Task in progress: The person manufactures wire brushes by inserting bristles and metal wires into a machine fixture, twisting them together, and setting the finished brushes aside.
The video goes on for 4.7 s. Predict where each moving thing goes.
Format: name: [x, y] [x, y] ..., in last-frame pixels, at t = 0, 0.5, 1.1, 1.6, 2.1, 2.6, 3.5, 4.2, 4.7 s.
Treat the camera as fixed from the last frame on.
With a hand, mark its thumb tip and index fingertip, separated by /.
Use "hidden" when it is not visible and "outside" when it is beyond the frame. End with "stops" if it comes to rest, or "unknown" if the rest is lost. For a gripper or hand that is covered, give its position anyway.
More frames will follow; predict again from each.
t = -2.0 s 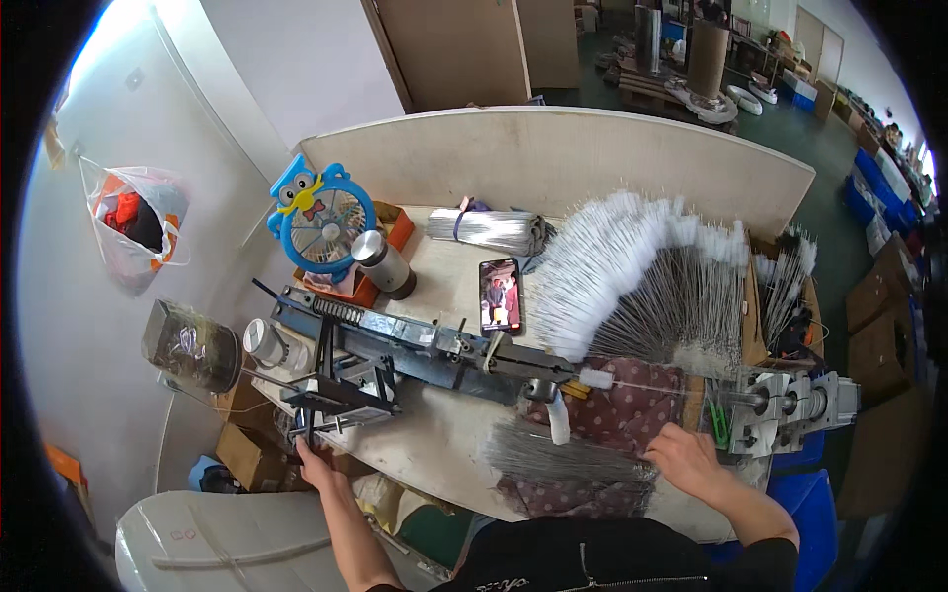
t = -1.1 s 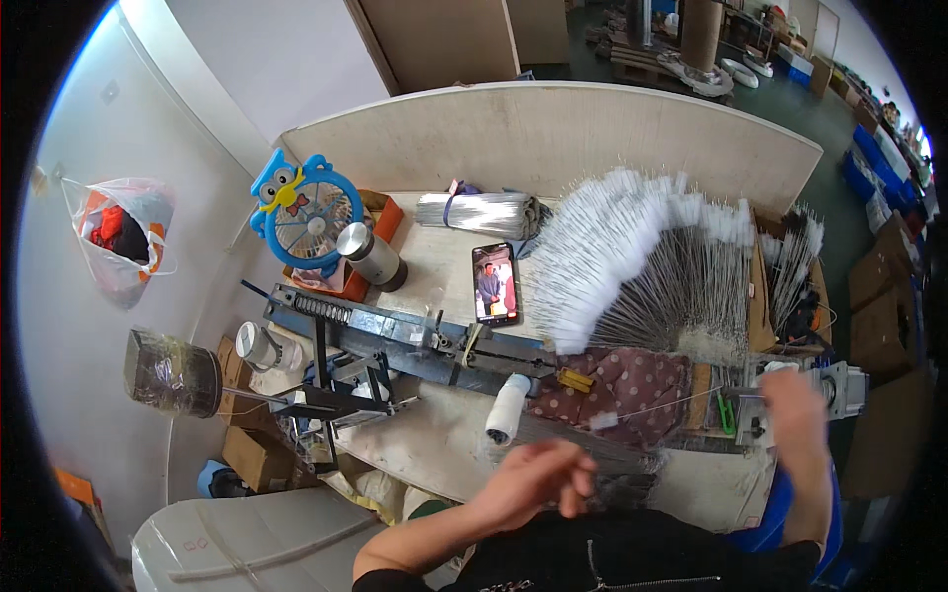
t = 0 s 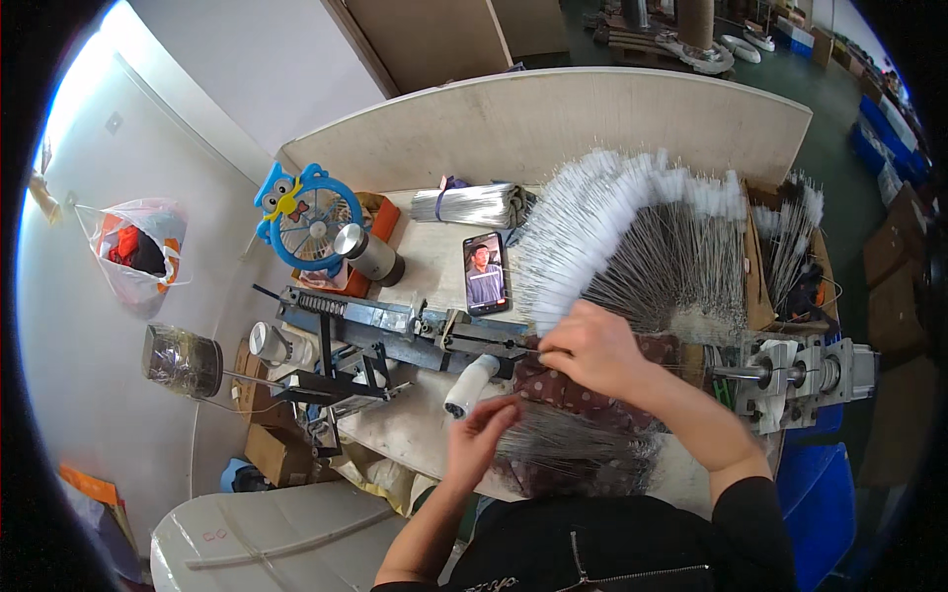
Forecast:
white lever handle: [470, 385] [539, 397] [530, 395] stops
yellow bristle clip: hidden hidden [556, 367] [565, 367] [579, 405] [625, 361] [568, 354] [552, 354] [555, 353]
white bristle tuft: hidden hidden hidden hidden [415, 388] [598, 353] [556, 349] stops
left hand: [513, 412]/[516, 399] [548, 389]/[527, 409] [474, 404]/[463, 392] [382, 425]/[390, 422] [412, 391]/[421, 394] [589, 368]/[599, 368] [547, 359]/[567, 367] [527, 361]/[547, 357] [552, 361]/[553, 355]
right hand: [551, 362]/[556, 354] [544, 357]/[549, 351] [573, 374]/[563, 357] [573, 372]/[567, 354] [593, 408]/[591, 393] [638, 368]/[637, 350] [574, 353]/[575, 346] [566, 370]/[563, 342] [579, 373]/[570, 348]

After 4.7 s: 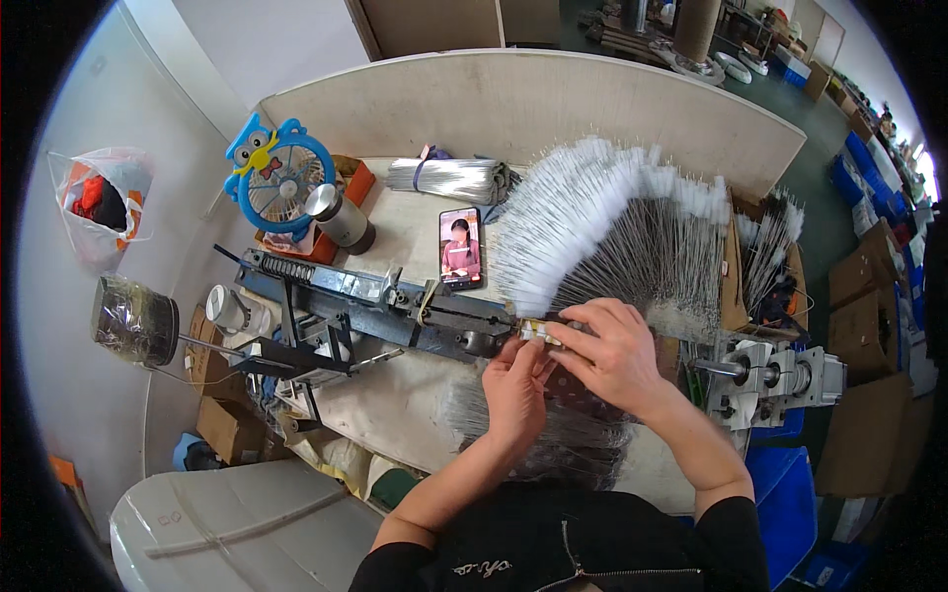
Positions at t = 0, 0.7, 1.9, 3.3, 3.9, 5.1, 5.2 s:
twisted wire brush: hidden hidden [614, 352] [616, 352] [649, 383] hidden hidden
twisted wire brush: hidden hidden hidden hidden hidden [643, 325] [674, 336]
white bristle tuft: [536, 332] [536, 333] [545, 337] [560, 339] hidden hidden hidden
left hand: [534, 342]/[536, 335] [532, 341]/[533, 335] [481, 339]/[530, 333] [477, 379]/[478, 363] [643, 396]/[644, 360] [669, 338]/[686, 332] [675, 331]/[688, 326]
right hand: [564, 356]/[558, 329] [557, 353]/[559, 324] [596, 363]/[597, 351] [623, 428]/[626, 423] [618, 422]/[620, 415] [715, 341]/[714, 332] [709, 348]/[708, 338]

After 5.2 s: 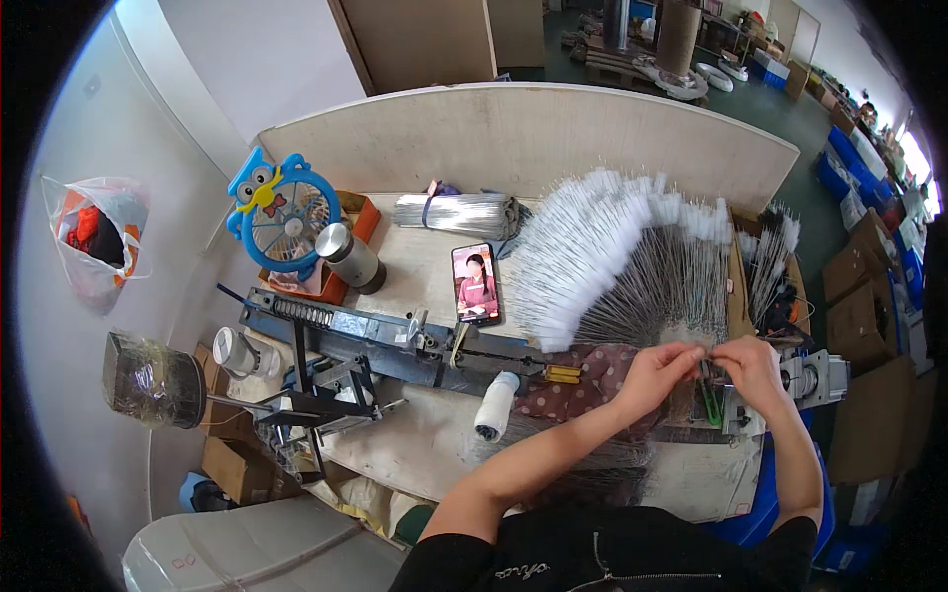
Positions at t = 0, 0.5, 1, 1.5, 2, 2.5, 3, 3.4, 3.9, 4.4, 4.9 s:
white lever handle: [496, 406] [496, 406] [496, 406] [549, 411] stops
yellow bristle clip: [561, 374] [561, 374] [561, 374] [561, 374] [566, 384] [570, 381] [609, 373] [632, 375] [571, 357] [575, 366] [572, 369]
twisted wire brush: [689, 357] [614, 363] [624, 374] [624, 379] hidden hidden hidden hidden hidden hidden hidden
white bristle tuft: hidden hidden hidden hidden hidden [393, 404] [509, 394] [618, 375] [577, 365] stops
left hand: [691, 352]/[701, 346] [650, 368]/[659, 371] [480, 387]/[508, 392] [558, 397]/[557, 404] [358, 457]/[347, 458] [392, 406]/[408, 410] [471, 420]/[475, 423] [602, 378]/[610, 378] [568, 370]/[576, 372] [542, 364]/[573, 371] [545, 372]/[560, 367]
right hand: [722, 364]/[720, 355] [671, 378]/[670, 369] [555, 370]/[556, 366] [590, 394]/[584, 380] [573, 383]/[568, 372] [575, 384]/[573, 372] [629, 380]/[621, 362] [643, 379]/[640, 365] [585, 362]/[586, 352] [583, 367]/[580, 356] [581, 380]/[580, 356]

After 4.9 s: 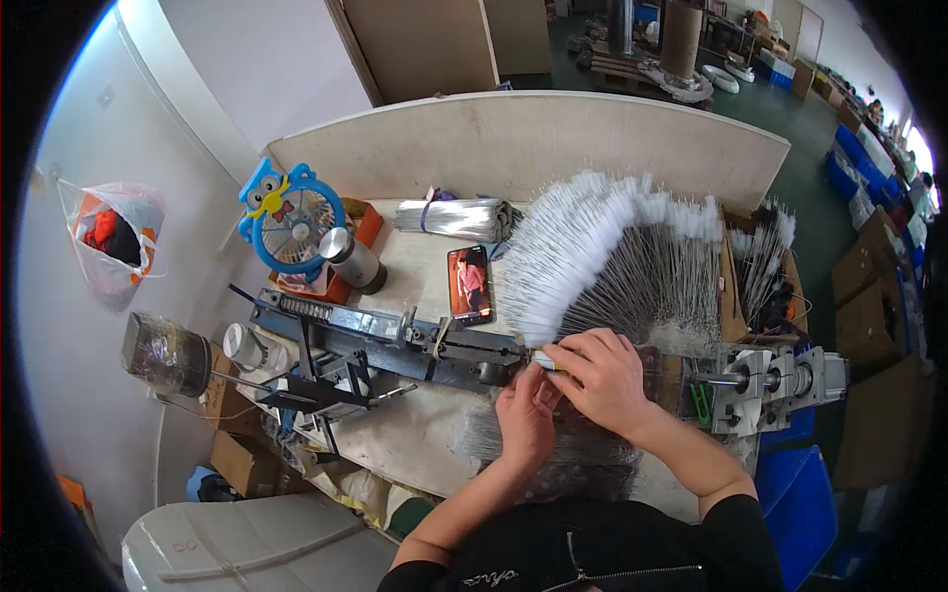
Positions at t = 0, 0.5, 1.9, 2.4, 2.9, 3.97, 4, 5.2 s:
twisted wire brush: hidden hidden [613, 371] [617, 369] [617, 369] [634, 397] [635, 396] hidden
white bristle tuft: [544, 360] [542, 361] [553, 361] [560, 363] [560, 363] [572, 422] [571, 423] hidden
left hand: [526, 366]/[541, 361] [545, 369]/[543, 362] [499, 369]/[539, 362] [364, 429]/[373, 423] [343, 439]/[358, 439] [503, 401]/[567, 386] [497, 400]/[561, 384] [633, 358]/[649, 336]
right hand: [558, 373]/[557, 349] [569, 378]/[562, 356] [607, 388]/[605, 379] [621, 465]/[624, 459] [654, 452]/[657, 446] [716, 351]/[708, 342] [717, 354]/[709, 343] [680, 370]/[681, 361]

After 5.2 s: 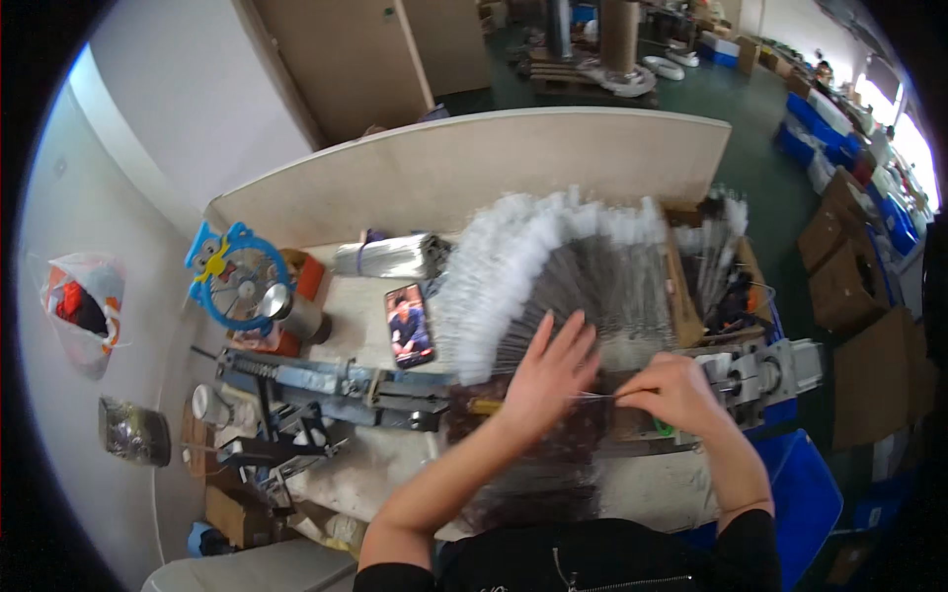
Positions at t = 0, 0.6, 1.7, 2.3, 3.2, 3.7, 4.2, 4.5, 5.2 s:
white lever handle: hidden [378, 433] [457, 445] stops
yellow bristle clip: [484, 406] hidden [483, 405] [490, 411] [551, 390] [552, 420] [490, 393] [499, 401] [468, 403]
twisted wire brush: [592, 397] [549, 398] hidden hidden hidden hidden hidden hidden hidden
white bristle tuft: hidden hidden hidden hidden [513, 400] [512, 397] [472, 403] [475, 400] [460, 404]
left hand: [579, 382]/[593, 358] [375, 413]/[411, 425] [341, 490]/[335, 485] [339, 454]/[359, 454] [517, 412]/[531, 415] [519, 403]/[530, 403] [479, 404]/[493, 406] [475, 401]/[499, 407] [478, 406]/[482, 398]
right hand: [628, 390]/[629, 380] [468, 403]/[474, 397] [492, 410]/[479, 396] [498, 417]/[489, 402] [564, 397]/[561, 380] [571, 418]/[565, 403] [498, 401]/[496, 387] [500, 399]/[501, 391] [497, 413]/[486, 396]

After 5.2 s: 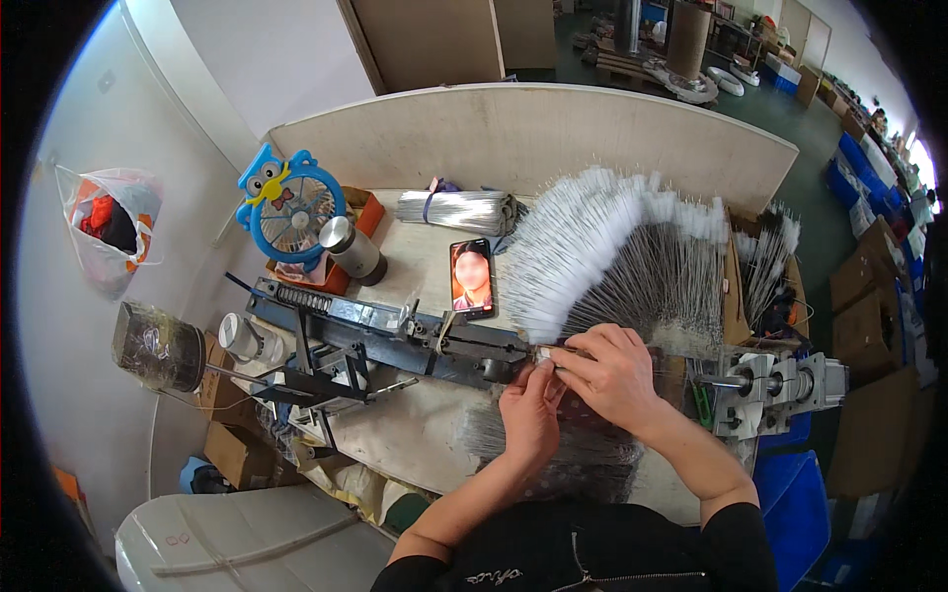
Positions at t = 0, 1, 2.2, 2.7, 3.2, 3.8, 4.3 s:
white lever handle: [524, 400] [524, 400] [524, 400] [524, 400] [524, 400] [538, 402] [565, 388]
white bristle tuft: [544, 355] [551, 360] [556, 360] [566, 360] stops
left hand: [547, 365]/[550, 359] [536, 364]/[546, 360] [501, 364]/[542, 360] [532, 383]/[543, 374] [285, 427]/[300, 435] [559, 411]/[545, 395] [546, 380]/[555, 391]
right hand: [569, 373]/[563, 354] [562, 373]/[557, 353] [603, 383]/[604, 368] [613, 468]/[624, 460] [619, 490]/[628, 482] [636, 476]/[644, 470] [665, 439]/[673, 437]

